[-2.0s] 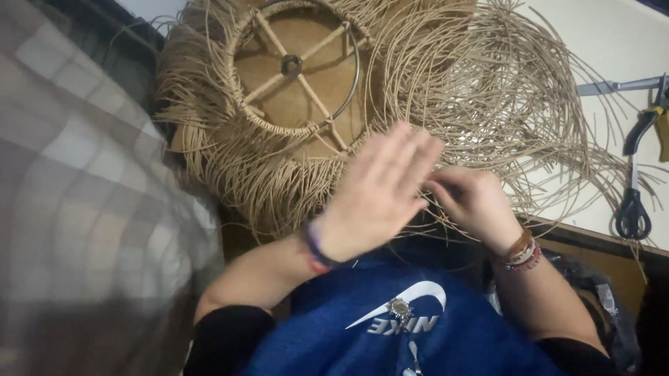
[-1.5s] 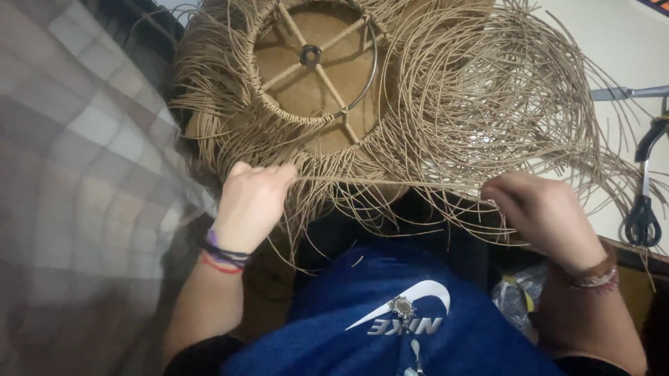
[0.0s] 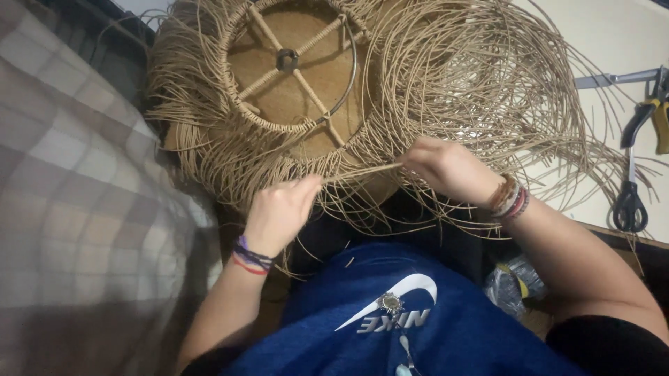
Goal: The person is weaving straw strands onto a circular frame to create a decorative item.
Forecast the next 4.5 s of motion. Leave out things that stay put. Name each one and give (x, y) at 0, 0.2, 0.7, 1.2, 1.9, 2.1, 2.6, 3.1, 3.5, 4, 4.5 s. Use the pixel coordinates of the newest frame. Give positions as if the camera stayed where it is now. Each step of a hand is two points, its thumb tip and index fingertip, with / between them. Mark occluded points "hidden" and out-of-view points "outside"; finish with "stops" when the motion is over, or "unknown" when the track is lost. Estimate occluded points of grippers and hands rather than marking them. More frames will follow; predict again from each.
tan straw strand: (361, 172) (360, 155) (322, 140) (344, 168) (314, 134) (320, 147) (280, 200) (283, 228) (326, 148) (312, 107) (317, 120)
left hand: (320, 192)/(325, 183) (336, 206)/(330, 163) (342, 158)/(324, 131) (351, 183)/(347, 189) (276, 118)/(281, 94) (309, 167)/(297, 118) (297, 195)/(287, 182) (279, 112)/(272, 102) (302, 147)/(326, 159) (243, 54)/(253, 89) (246, 55)/(260, 99)
right hand: (410, 166)/(407, 168) (393, 150)/(390, 153) (320, 119)/(327, 122) (349, 153)/(332, 146) (339, 155)/(334, 160) (344, 146)/(339, 162) (338, 144)/(334, 157) (340, 145)/(334, 158) (333, 150)/(324, 151) (342, 147)/(351, 157) (338, 147)/(347, 166)

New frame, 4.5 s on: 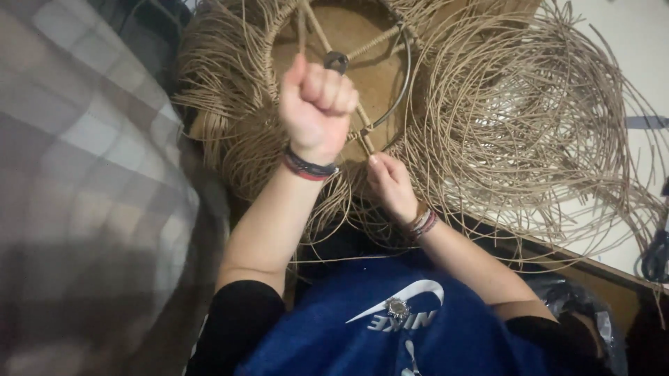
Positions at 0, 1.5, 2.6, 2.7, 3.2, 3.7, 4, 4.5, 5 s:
tan straw strand: hidden hidden (443, 189) (426, 198) (432, 240) (467, 231) (483, 207) (478, 190) (430, 194)
left hand: (300, 57)/(306, 105) (317, 194)/(310, 196) (435, 126)/(424, 138) (422, 116)/(424, 133) (382, 161)/(396, 179) (484, 224)/(482, 215) (458, 135)/(468, 150) (454, 159)/(467, 169) (419, 175)/(435, 168)
right hand: (371, 158)/(377, 178) (457, 182)/(453, 178) (472, 194)/(472, 182) (458, 216)/(450, 216) (590, 216)/(588, 216) (512, 198)/(501, 219) (510, 247)/(506, 275) (488, 214)/(485, 187) (437, 209)/(430, 215)

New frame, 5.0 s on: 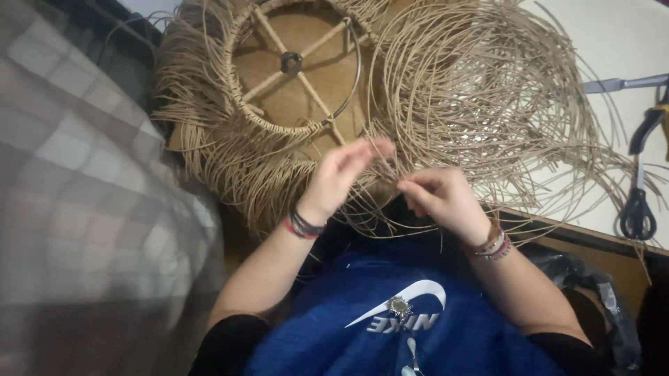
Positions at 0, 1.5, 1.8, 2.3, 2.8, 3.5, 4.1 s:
tan straw strand: (391, 172) (414, 221) (398, 202) (400, 211) (393, 169) (378, 162) (398, 246)
left hand: (375, 154)/(391, 146) (410, 229)/(425, 187) (380, 203)/(395, 179) (398, 247)/(399, 177) (322, 167)/(328, 169) (302, 161)/(302, 165) (329, 188)/(329, 179)
right hand: (400, 186)/(396, 193) (403, 208)/(403, 202) (406, 205)/(406, 216) (416, 217)/(416, 210) (459, 182)/(459, 179) (455, 178)/(454, 171) (358, 115)/(350, 104)

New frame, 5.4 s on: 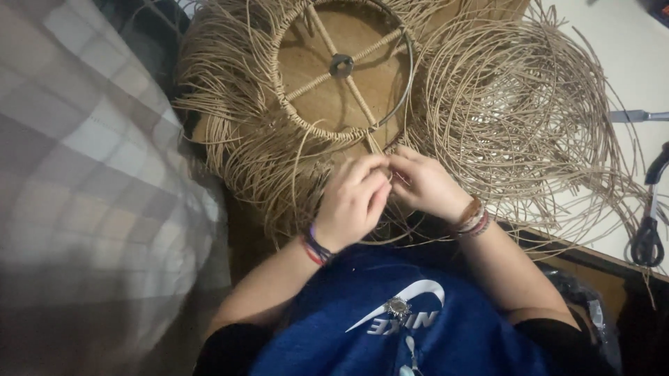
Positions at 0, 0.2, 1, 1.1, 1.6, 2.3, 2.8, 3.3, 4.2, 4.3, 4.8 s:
tan straw strand: (383, 169) (388, 154) (377, 160) (368, 163) (350, 163) (358, 172) (366, 131) (360, 114) (366, 221) (358, 232) (345, 278)
left hand: (388, 181)/(386, 184) (383, 141)/(378, 144) (363, 169)/(369, 163) (355, 182)/(372, 165) (377, 168)/(380, 155) (356, 200)/(348, 173) (317, 79)/(322, 119) (307, 38)/(310, 77) (392, 177)/(377, 182) (388, 186)/(371, 189) (340, 223)/(324, 221)
right hand: (389, 180)/(386, 172) (392, 157)/(399, 156) (391, 158)/(388, 157) (389, 159)/(387, 157) (392, 158)/(381, 162) (384, 157)/(373, 162) (390, 155)/(382, 153) (383, 164)/(383, 166) (377, 201)/(376, 198) (390, 198)/(388, 194) (364, 143)/(364, 124)

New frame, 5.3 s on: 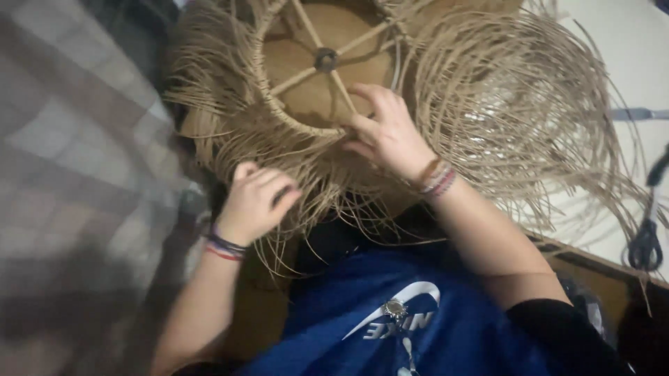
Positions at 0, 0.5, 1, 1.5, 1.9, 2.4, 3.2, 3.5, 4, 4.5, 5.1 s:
tan straw strand: hidden hidden hidden hidden hidden hidden hidden hidden (454, 161) (448, 147) (469, 161)
left hand: (299, 196)/(293, 190) (362, 131)/(347, 135) (360, 132)/(343, 131) (314, 136)/(315, 114) (327, 166)/(321, 131) (363, 140)/(333, 136) (360, 133)/(343, 134) (370, 138)/(353, 111) (459, 175)/(458, 161) (446, 148)/(445, 129) (418, 115)/(428, 131)
right hand: (345, 140)/(346, 116) (360, 113)/(372, 121) (363, 110)/(378, 117) (364, 108)/(373, 116) (365, 109)/(376, 115) (366, 112)/(382, 120) (366, 110)/(381, 118) (375, 116)/(376, 104) (458, 161)/(463, 162) (444, 153)/(451, 152) (495, 168)/(488, 164)

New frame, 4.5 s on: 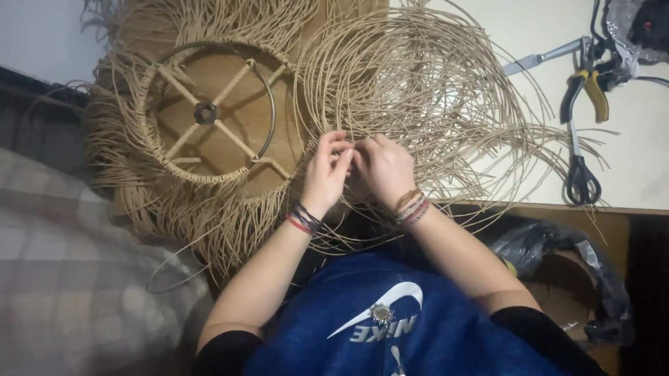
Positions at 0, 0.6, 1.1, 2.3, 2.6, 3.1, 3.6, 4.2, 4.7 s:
tan straw strand: (353, 148) (368, 158) (384, 187) (349, 289) (350, 242) (355, 287) (376, 290) (361, 309) (409, 235)
left hand: (349, 151)/(343, 134) (305, 132)/(319, 143) (320, 152)/(332, 151) (273, 146)/(305, 111) (267, 168)/(286, 150) (257, 227)/(274, 217) (316, 198)/(328, 205) (303, 177)/(317, 195) (209, 185)/(237, 188)
right hand: (354, 155)/(360, 151) (396, 156)/(388, 155) (427, 167)/(425, 153) (432, 162)/(425, 151) (458, 143)/(471, 125) (499, 118)/(497, 117) (397, 166)/(397, 172) (370, 214)/(381, 229) (484, 204)/(480, 217)

